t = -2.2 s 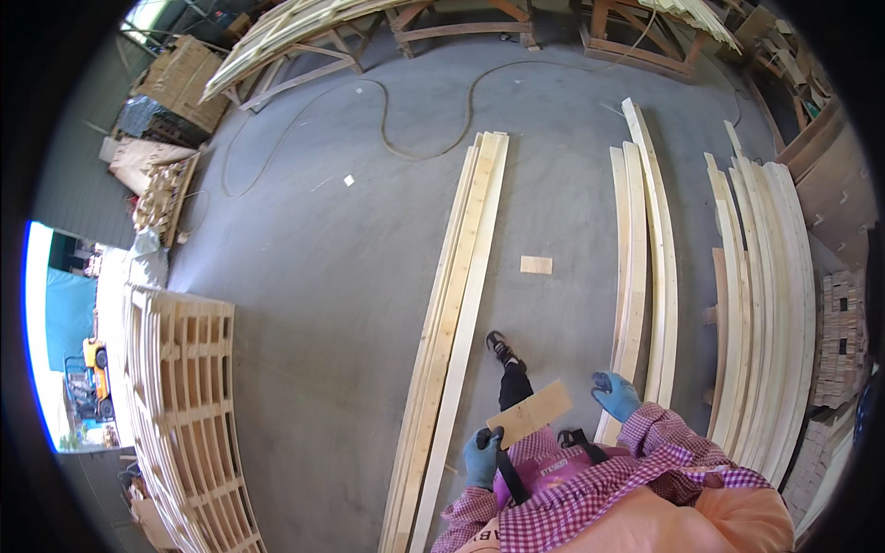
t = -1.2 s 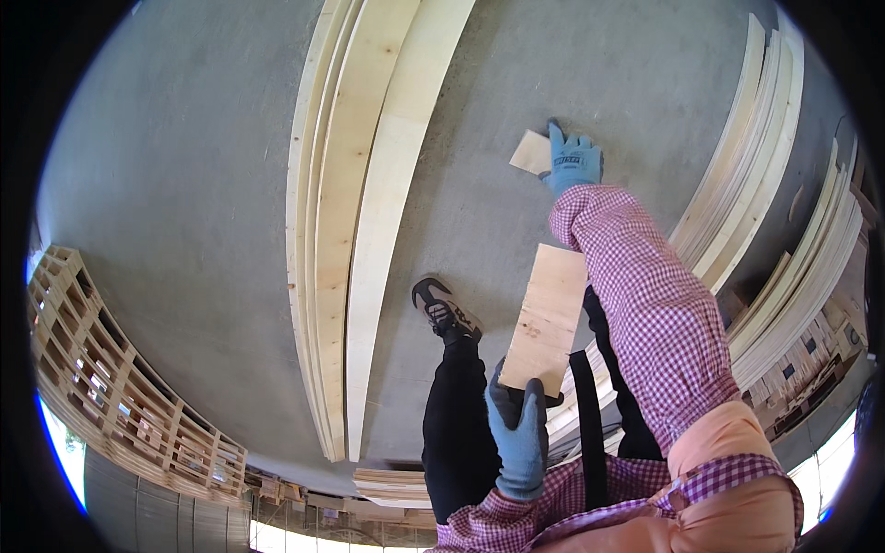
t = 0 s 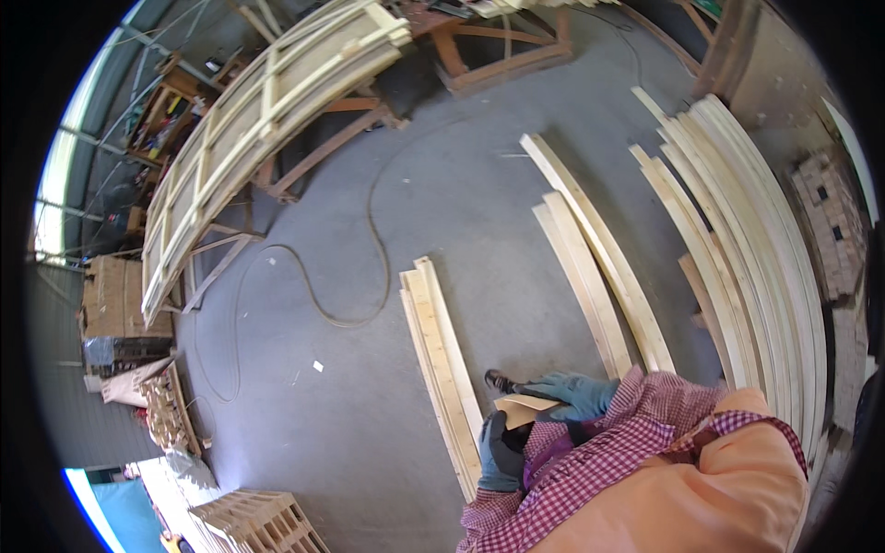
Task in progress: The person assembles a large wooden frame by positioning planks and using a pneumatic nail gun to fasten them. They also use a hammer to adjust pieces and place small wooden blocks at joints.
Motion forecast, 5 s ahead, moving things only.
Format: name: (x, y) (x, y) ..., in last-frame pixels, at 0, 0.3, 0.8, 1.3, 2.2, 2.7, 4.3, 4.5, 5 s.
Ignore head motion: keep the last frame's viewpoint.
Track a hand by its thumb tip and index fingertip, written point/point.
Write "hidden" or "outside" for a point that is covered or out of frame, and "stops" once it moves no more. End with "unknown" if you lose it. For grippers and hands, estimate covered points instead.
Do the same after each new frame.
long thin plywood piece: (517, 412) (459, 357) (476, 226) (421, 140) (353, 63) (353, 66) (344, 67) (342, 66) (352, 60)
rectangular plywood piece: (531, 402) (463, 354) (473, 221) (423, 138) (364, 49) (395, 27) (372, 33) stops
left hand: (498, 414)/(514, 403) (436, 364)/(447, 354) (309, 342)/(323, 340) (285, 229)/(294, 232) (337, 74)/(339, 72) (338, 73)/(338, 76) (336, 71)/(334, 76) (335, 70)/(334, 75) (349, 56)/(345, 56)
right hand: (544, 422)/(522, 387) (482, 363)/(453, 343) (484, 232)/(487, 214) (415, 139)/(426, 127) (361, 50)/(373, 47) (393, 22)/(399, 22) (361, 56)/(360, 48) (352, 62)/(347, 58) (355, 70)/(354, 67)

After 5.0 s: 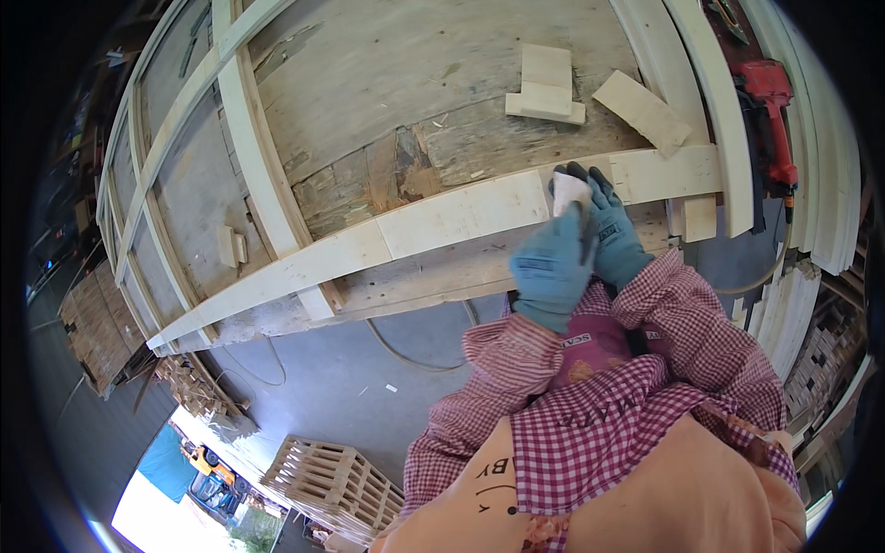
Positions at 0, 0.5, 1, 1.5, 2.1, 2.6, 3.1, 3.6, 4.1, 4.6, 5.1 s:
long thin plywood piece: (570, 196) (489, 244) (513, 258) (570, 280) (444, 344) (382, 373) (446, 454) hidden hidden hidden hidden
rectangular plywood piece: (642, 112) (642, 112) (642, 112) (642, 112) (653, 83) (384, 377) (448, 454) hidden hidden hidden hidden
small pale wooden block: (304, 285) (304, 285) (304, 285) (304, 285) (304, 285) (304, 285) (304, 285) (304, 285) (304, 285) (306, 269) (309, 268)
left hand: (585, 230)/(569, 209) (494, 271)/(478, 256) (506, 277)/(504, 266) (552, 316)/(550, 287) (488, 431)/(485, 417) (437, 459)/(434, 447) (453, 460)/(465, 455) (417, 425)/(420, 429) (410, 391)/(402, 397) (414, 383)/(409, 393) (412, 381)/(410, 386)
right hand: (565, 229)/(553, 187) (585, 218)/(577, 169) (587, 248)/(577, 209) (577, 281)/(570, 236) (639, 82)/(623, 57) (389, 383)/(383, 357) (373, 420)/(356, 405) (319, 337)/(312, 325) (313, 281)/(304, 273) (315, 262)/(298, 253) (316, 260)/(308, 251)

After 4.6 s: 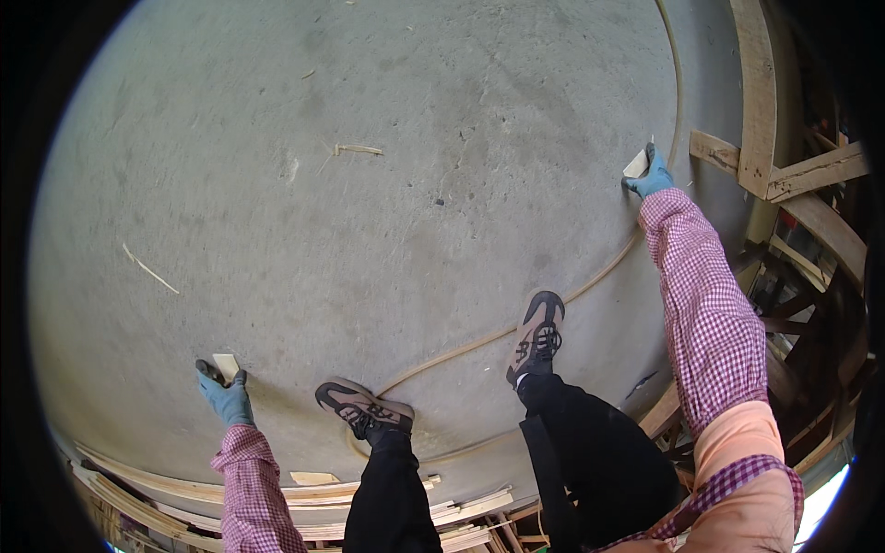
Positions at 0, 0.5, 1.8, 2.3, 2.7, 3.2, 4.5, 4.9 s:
small pale wooden block: (225, 366) (237, 367) outside outside outside outside (654, 528) (651, 526)
small pale wooden block: (636, 165) (633, 173) (608, 387) (694, 540) outside outside (636, 533) (632, 535)
left hand: (239, 371)/(199, 359) (249, 373)/(231, 372) (326, 551)/(308, 540) outside outside outside (647, 537)/(647, 533) (640, 537)/(643, 534)
right hand: (622, 179)/(650, 145) (623, 182)/(641, 173) (596, 386)/(594, 362) (691, 539)/(689, 520) outside/(580, 550) outside (641, 527)/(637, 527) (640, 526)/(633, 527)

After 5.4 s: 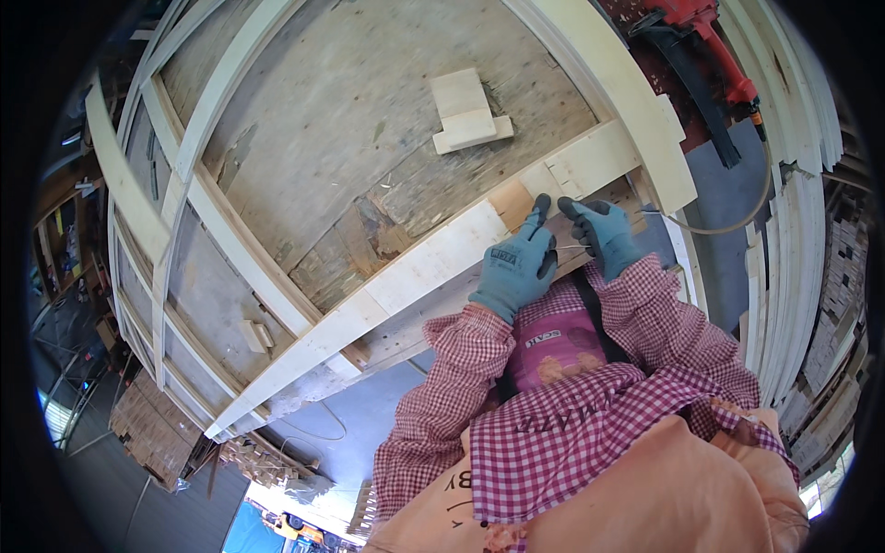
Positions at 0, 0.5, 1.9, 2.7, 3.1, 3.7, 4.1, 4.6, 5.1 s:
small pale wooden block: (541, 185) (540, 185) (543, 185) (544, 189) (544, 189) (510, 208) stops
small pale wooden block: (570, 249) (561, 245) hidden (518, 218) (486, 217) (482, 221) (501, 213) (522, 203) (523, 203)
left hand: (550, 257)/(544, 244) (540, 255)/(536, 241) (559, 260)/(553, 249) (513, 234)/(519, 234) (513, 224)/(516, 222) (512, 246)/(485, 226) (538, 235)/(488, 178) (542, 230)/(500, 171) (540, 226)/(500, 172)
right hand: (562, 202)/(571, 216) (566, 210)/(567, 222) (570, 197)/(568, 170) (574, 176)/(558, 146) (556, 189)/(536, 162) (543, 220)/(525, 189) (552, 221)/(534, 166) (565, 211)/(530, 157) unknown

